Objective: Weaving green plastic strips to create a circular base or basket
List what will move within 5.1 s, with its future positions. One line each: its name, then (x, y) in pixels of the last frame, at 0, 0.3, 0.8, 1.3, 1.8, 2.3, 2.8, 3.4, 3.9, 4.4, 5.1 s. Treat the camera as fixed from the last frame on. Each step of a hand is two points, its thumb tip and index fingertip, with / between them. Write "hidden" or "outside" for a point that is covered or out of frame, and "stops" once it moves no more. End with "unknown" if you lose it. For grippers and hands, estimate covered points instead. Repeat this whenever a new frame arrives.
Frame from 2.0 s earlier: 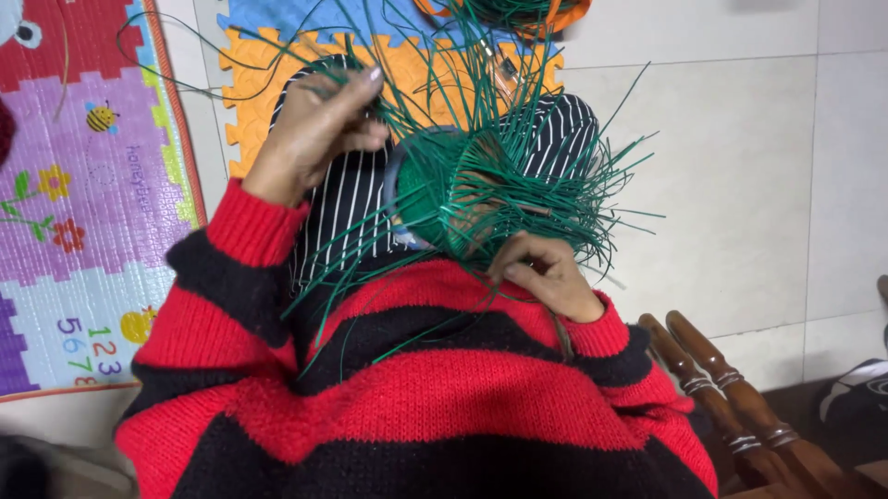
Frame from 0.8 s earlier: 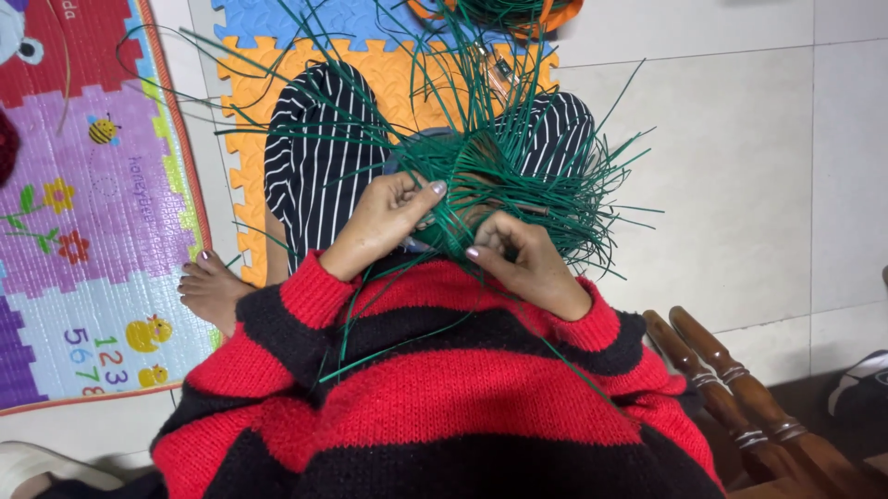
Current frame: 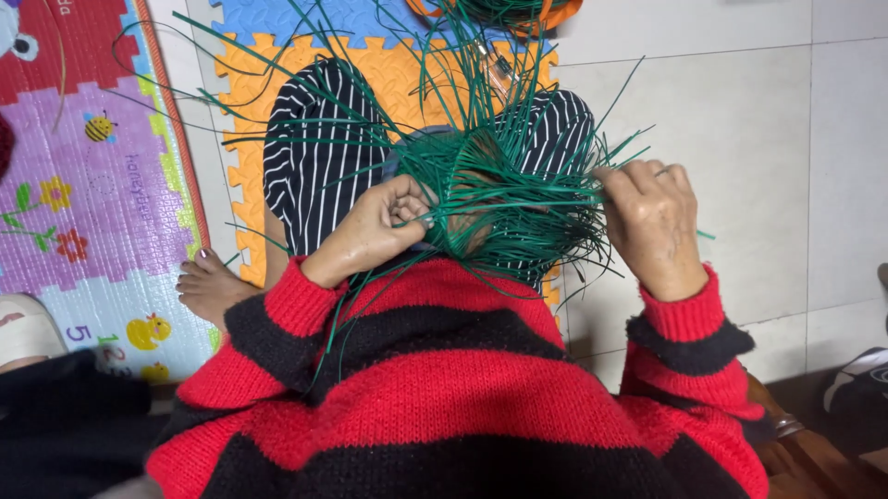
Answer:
left hand: (422, 227)/(427, 209) (419, 228)/(427, 209) (423, 224)/(432, 213) (429, 211)/(435, 211) (428, 214)/(435, 216) (428, 213)/(431, 212) (427, 212)/(430, 212) (385, 230)/(397, 226) (223, 234)/(212, 209) (422, 233)/(418, 204) (431, 233)/(427, 201)
right hand: (612, 191)/(594, 174) (516, 276)/(514, 199) (499, 285)/(497, 261) (519, 299)/(519, 271) (470, 235)/(465, 221) (451, 246)/(449, 237) (451, 246)/(447, 237) (453, 243)/(451, 228) stops

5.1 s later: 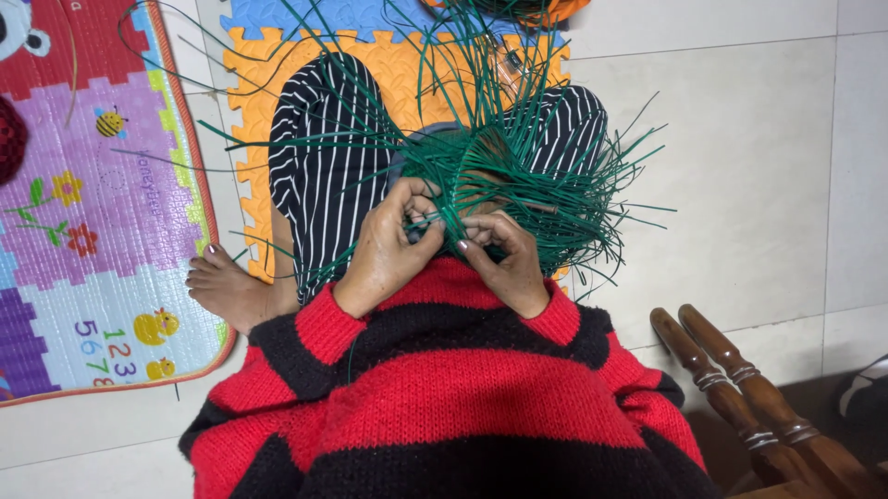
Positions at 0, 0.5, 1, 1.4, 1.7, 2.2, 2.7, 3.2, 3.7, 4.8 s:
left hand: (439, 230)/(435, 198) (439, 216)/(438, 212) (446, 203)/(440, 204) (447, 202)/(440, 202) (446, 202)/(441, 201) (447, 203)/(442, 202) (447, 203)/(443, 199) (447, 208)/(442, 207) (444, 203)/(437, 194) (463, 202)/(448, 197)
right hand: (459, 243)/(461, 220) (464, 237)/(460, 220) (468, 215)/(459, 204) (477, 205)/(490, 204) (471, 210)/(467, 204) (478, 199)/(481, 188) (492, 223)/(509, 216) (470, 129)/(445, 107) (465, 210)/(456, 192) (364, 322)/(364, 313)

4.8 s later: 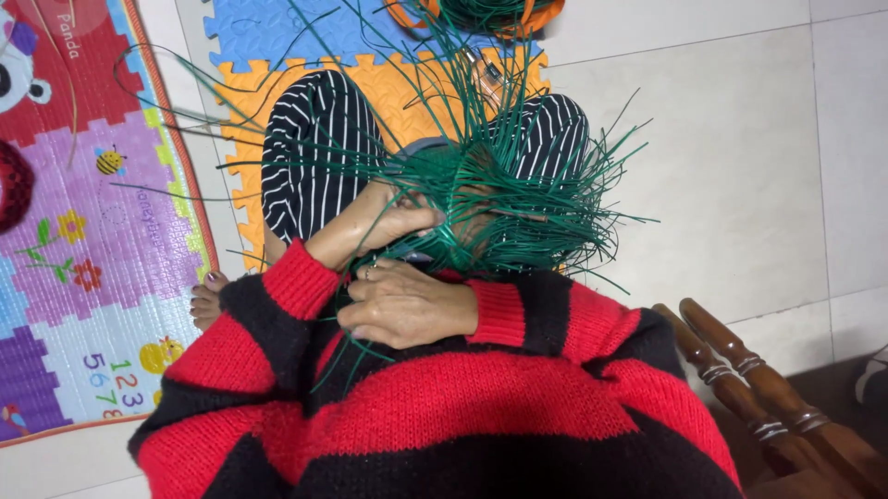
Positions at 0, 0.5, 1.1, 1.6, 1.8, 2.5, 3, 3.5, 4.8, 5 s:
left hand: (449, 211)/(433, 208) (426, 227)/(427, 232) (425, 223)/(426, 231) (429, 228)/(430, 227) (428, 227)/(431, 224) (424, 223)/(425, 222) (426, 222)/(426, 212) (432, 222)/(430, 217) (425, 217)/(433, 212) (426, 216)/(430, 215)
right hand: (357, 333)/(357, 324) (457, 208)/(449, 202) (454, 227)/(456, 224) (474, 203)/(464, 187) (441, 226)/(437, 205) (425, 212)/(433, 207) (433, 208)/(436, 208) (430, 205)/(425, 204) (447, 210)/(439, 202) (443, 211)/(439, 204)

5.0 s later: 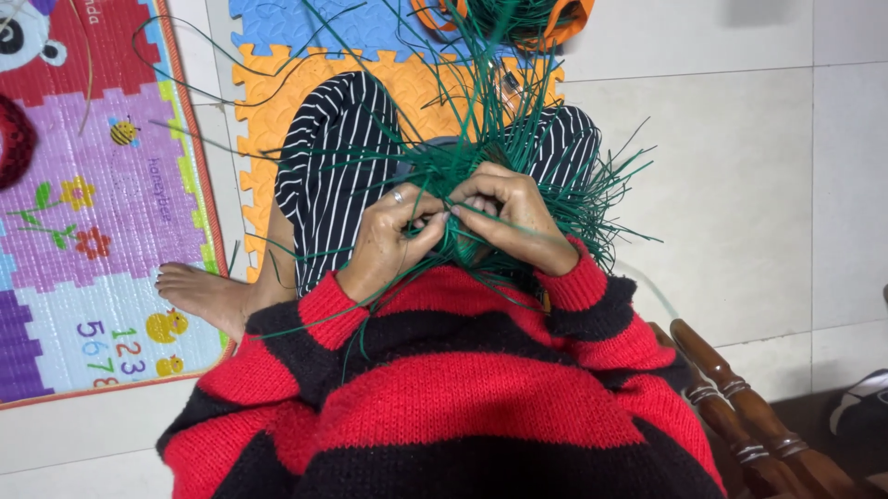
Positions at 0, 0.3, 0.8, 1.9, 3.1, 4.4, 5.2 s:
left hand: (441, 215)/(446, 214) (446, 214)/(437, 212) (437, 213)/(436, 209) (456, 207)/(437, 215) (426, 230)/(435, 216) (431, 224)/(438, 214) (435, 203)/(448, 200)
right hand: (459, 211)/(455, 203) (455, 223)/(454, 223) (448, 192)/(447, 190) (416, 248)/(433, 224) (499, 254)/(501, 243) (458, 236)/(441, 210) (455, 224)/(444, 211)

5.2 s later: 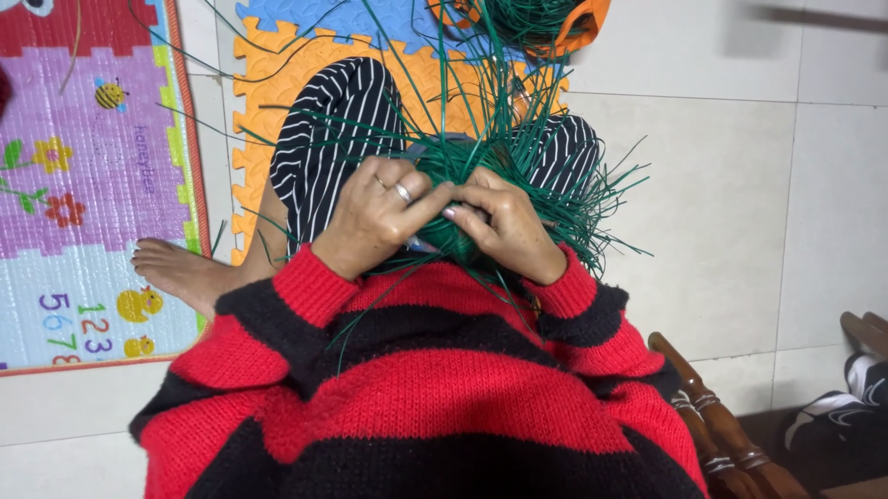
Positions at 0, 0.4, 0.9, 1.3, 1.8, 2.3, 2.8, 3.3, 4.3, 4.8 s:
left hand: (438, 189)/(450, 187) (446, 217)/(440, 214) (447, 219)/(452, 218) (440, 226)/(445, 222) (445, 229)/(451, 223) (443, 208)/(438, 207) (456, 201)/(446, 202) (458, 201)/(447, 202) (457, 209)/(449, 204) (460, 208)/(449, 209)
right hand: (453, 213)/(444, 199) (456, 205)/(458, 198) (479, 282)/(478, 281) (487, 247)/(489, 198) (494, 236)/(494, 197) (495, 254)/(491, 223) (482, 235)/(497, 237) (487, 200)/(478, 206) (479, 207)/(474, 193) (473, 216)/(470, 207)

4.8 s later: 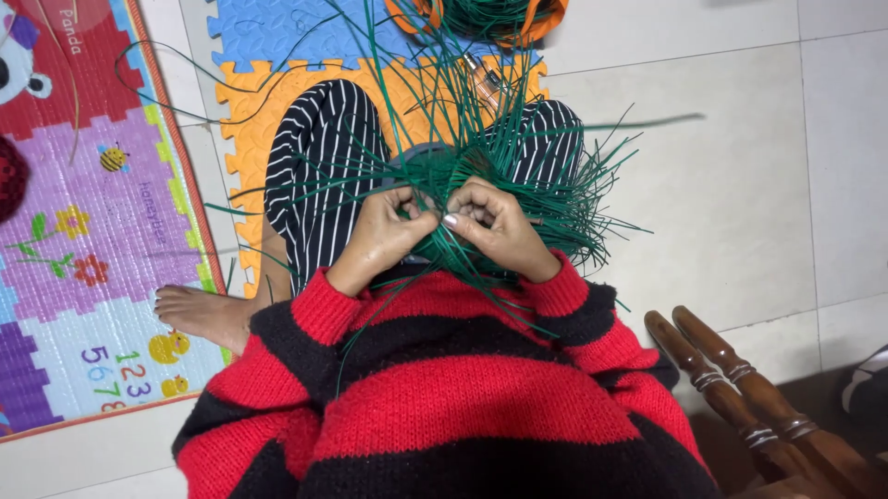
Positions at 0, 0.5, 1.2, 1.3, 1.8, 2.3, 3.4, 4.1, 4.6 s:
left hand: (438, 214)/(429, 217) (431, 205)/(428, 210) (415, 225)/(417, 222) (415, 223)/(418, 220) (418, 234)/(420, 217) (418, 232)/(422, 219) (418, 223)/(421, 219) (427, 214)/(429, 209) (430, 214)/(427, 209)
right hand: (448, 221)/(445, 213) (368, 316)/(364, 317) (438, 229)/(425, 220) (453, 219)/(441, 206) (435, 215)/(428, 202) (419, 203)/(422, 197) (438, 217)/(440, 223) (438, 206)/(429, 200) (434, 190)/(435, 186)

